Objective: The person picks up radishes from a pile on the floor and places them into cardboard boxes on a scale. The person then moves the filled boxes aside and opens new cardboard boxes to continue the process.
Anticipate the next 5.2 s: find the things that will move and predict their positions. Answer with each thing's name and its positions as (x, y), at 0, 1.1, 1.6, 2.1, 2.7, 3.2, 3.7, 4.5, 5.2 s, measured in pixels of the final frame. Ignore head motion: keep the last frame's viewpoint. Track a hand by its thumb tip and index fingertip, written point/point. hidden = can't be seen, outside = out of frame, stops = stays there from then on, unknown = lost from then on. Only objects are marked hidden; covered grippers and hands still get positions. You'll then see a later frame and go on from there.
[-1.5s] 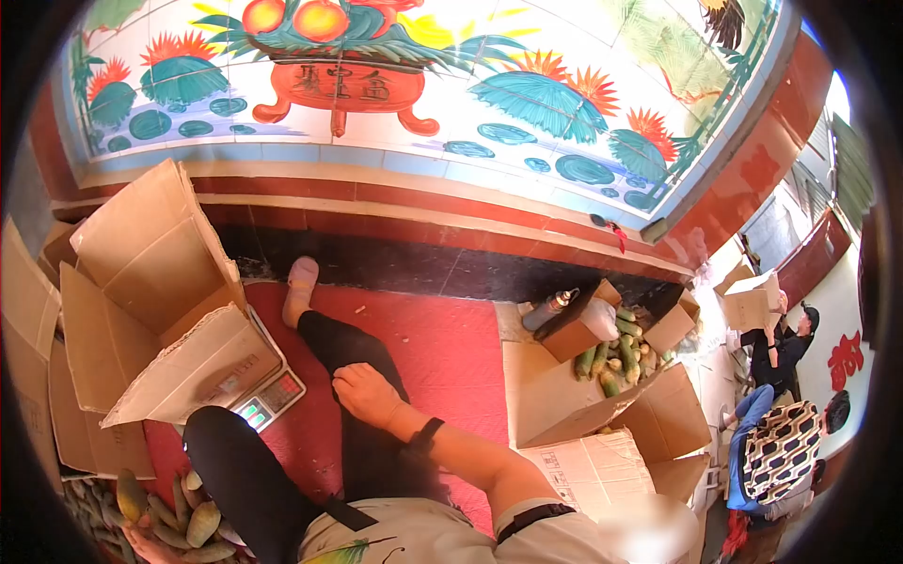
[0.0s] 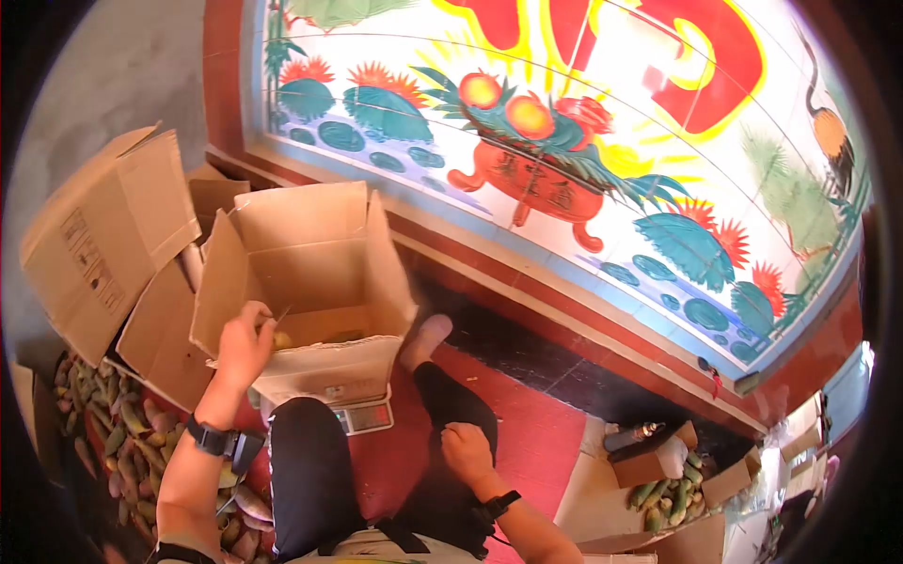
left hand: (269, 319)/(268, 317) (232, 508)/(230, 502) (244, 510)/(245, 510) (247, 511)/(249, 512) (240, 506)/(242, 508) (244, 513)/(245, 508) (246, 518)/(240, 512) (195, 385)/(179, 353) (199, 402)/(187, 382)
right hand: (446, 439)/(447, 435) (440, 440)/(438, 432) (434, 442)/(431, 432) (431, 441)/(429, 431) (433, 442)/(431, 433) (437, 441)/(436, 433) stops

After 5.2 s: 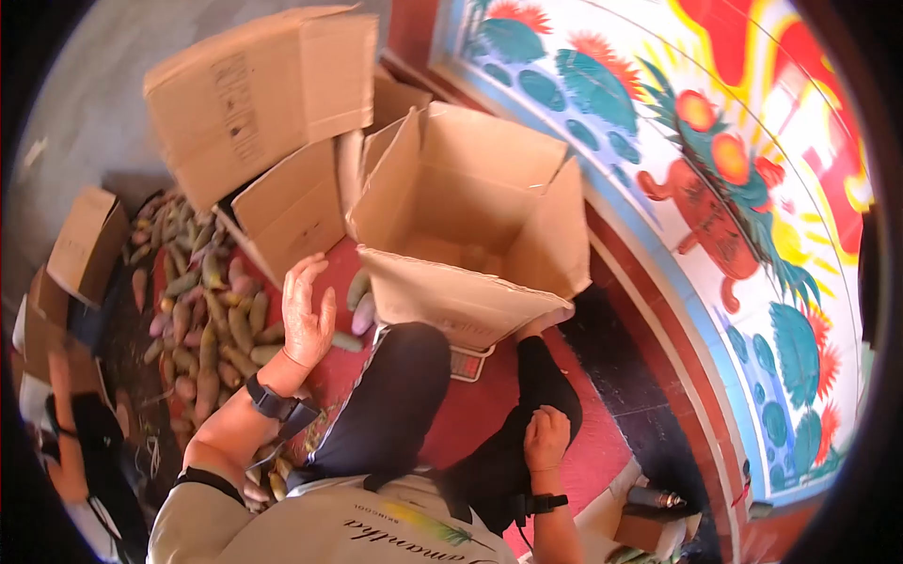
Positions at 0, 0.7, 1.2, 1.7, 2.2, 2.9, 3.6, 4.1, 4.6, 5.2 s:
long green radish: hidden hidden hidden (260, 379) (269, 399) (372, 189) hidden hidden hidden hidden
left hand: (326, 289)/(324, 263) (288, 431)/(284, 430) (263, 378)/(255, 363) (236, 371)/(232, 357) (270, 414)/(260, 414) (335, 220)/(322, 204) (294, 372)/(293, 366) (310, 404)/(307, 397) (314, 377)/(319, 377) (382, 360)/(394, 344)
right hand: (533, 419)/(536, 414) (533, 416)/(533, 410) (532, 416)/(533, 410) (526, 414)/(527, 409) (530, 414)/(530, 409) (534, 418)/(537, 411) (540, 417)/(545, 410) (570, 438)/(576, 433) (577, 553)/(579, 556) outside

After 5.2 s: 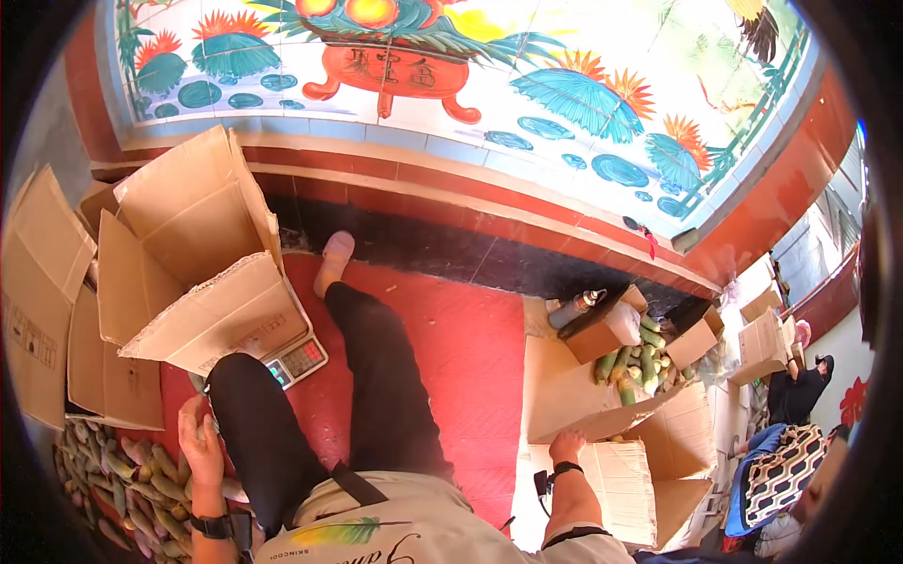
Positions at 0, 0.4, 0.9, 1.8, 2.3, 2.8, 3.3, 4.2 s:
left hand: (203, 419)/(199, 400) (215, 409)/(203, 386) (233, 405)/(213, 378) (201, 402)/(183, 377) (206, 431)/(192, 411) (267, 503)/(263, 503) (247, 498)/(234, 491) (220, 490)/(210, 485)
right hand: (559, 440)/(563, 437) (556, 436)/(559, 433) (552, 446)/(555, 442) (579, 442)/(585, 432) (510, 429)/(512, 420) (387, 315)/(383, 303) (364, 327)/(363, 315) (357, 335)/(352, 319)

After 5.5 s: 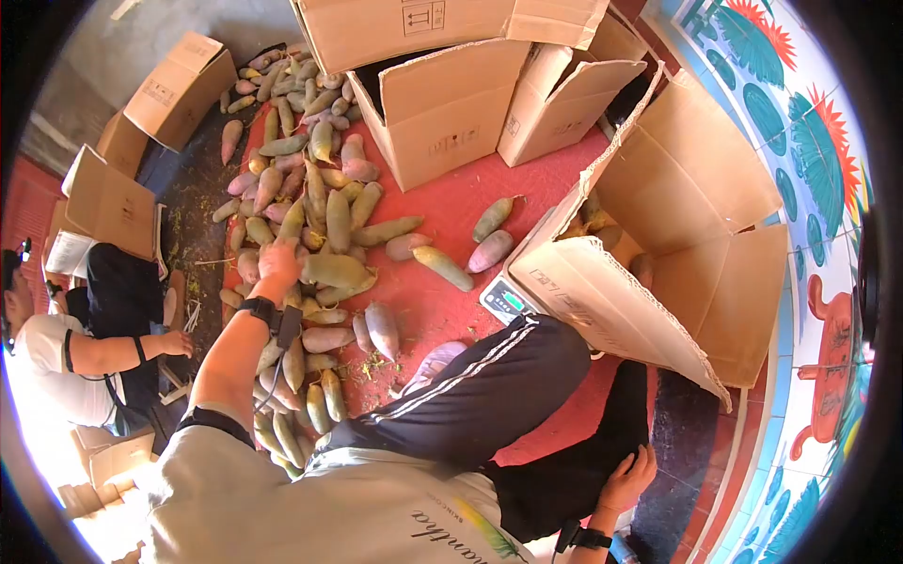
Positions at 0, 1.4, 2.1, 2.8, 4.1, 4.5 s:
green radish with yellow end: (443, 268) (446, 286) (503, 141) hidden hidden hidden
left hand: (303, 265)/(296, 249) (410, 299)/(406, 299) (429, 162)/(411, 208) (685, 263)/(703, 232) (391, 360)/(396, 358) (376, 356)/(379, 350)

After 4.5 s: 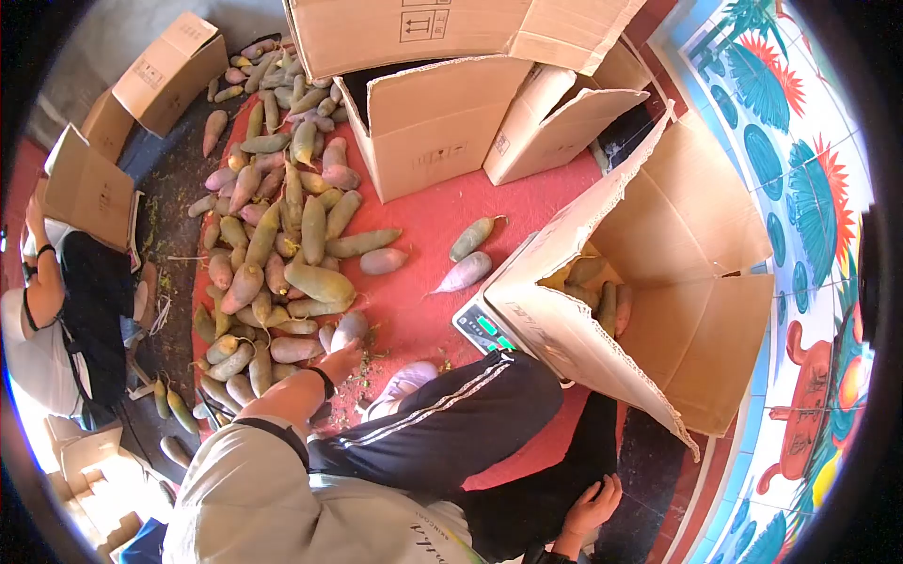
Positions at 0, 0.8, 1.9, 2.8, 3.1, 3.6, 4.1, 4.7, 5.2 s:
plump pale purple radish: (350, 333) (383, 333) (410, 334) (468, 258) (650, 248) (664, 284) hidden hidden hidden
left hand: (344, 370)/(347, 364) (368, 333)/(375, 317) (389, 351)/(390, 318) (448, 325)/(434, 253) (629, 375)/(617, 234) (651, 309)/(688, 263) (662, 303)/(676, 288) (602, 375)/(642, 330) (523, 394)/(546, 356)

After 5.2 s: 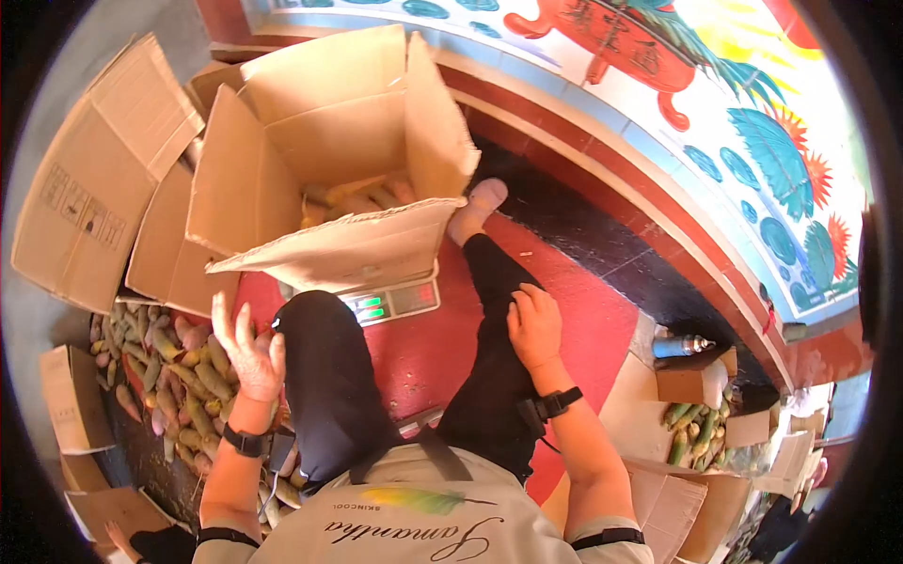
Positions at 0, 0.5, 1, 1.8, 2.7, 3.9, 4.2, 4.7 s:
thick pale green radish: hidden hidden hidden hidden (338, 477) hidden hidden (301, 444)
left hand: (278, 331)/(244, 302) (296, 340)/(267, 312) (339, 336)/(325, 310) (287, 359)/(276, 351) (288, 425)/(274, 417) (355, 457)/(352, 439) (351, 469)/(348, 443) (298, 432)/(287, 416)

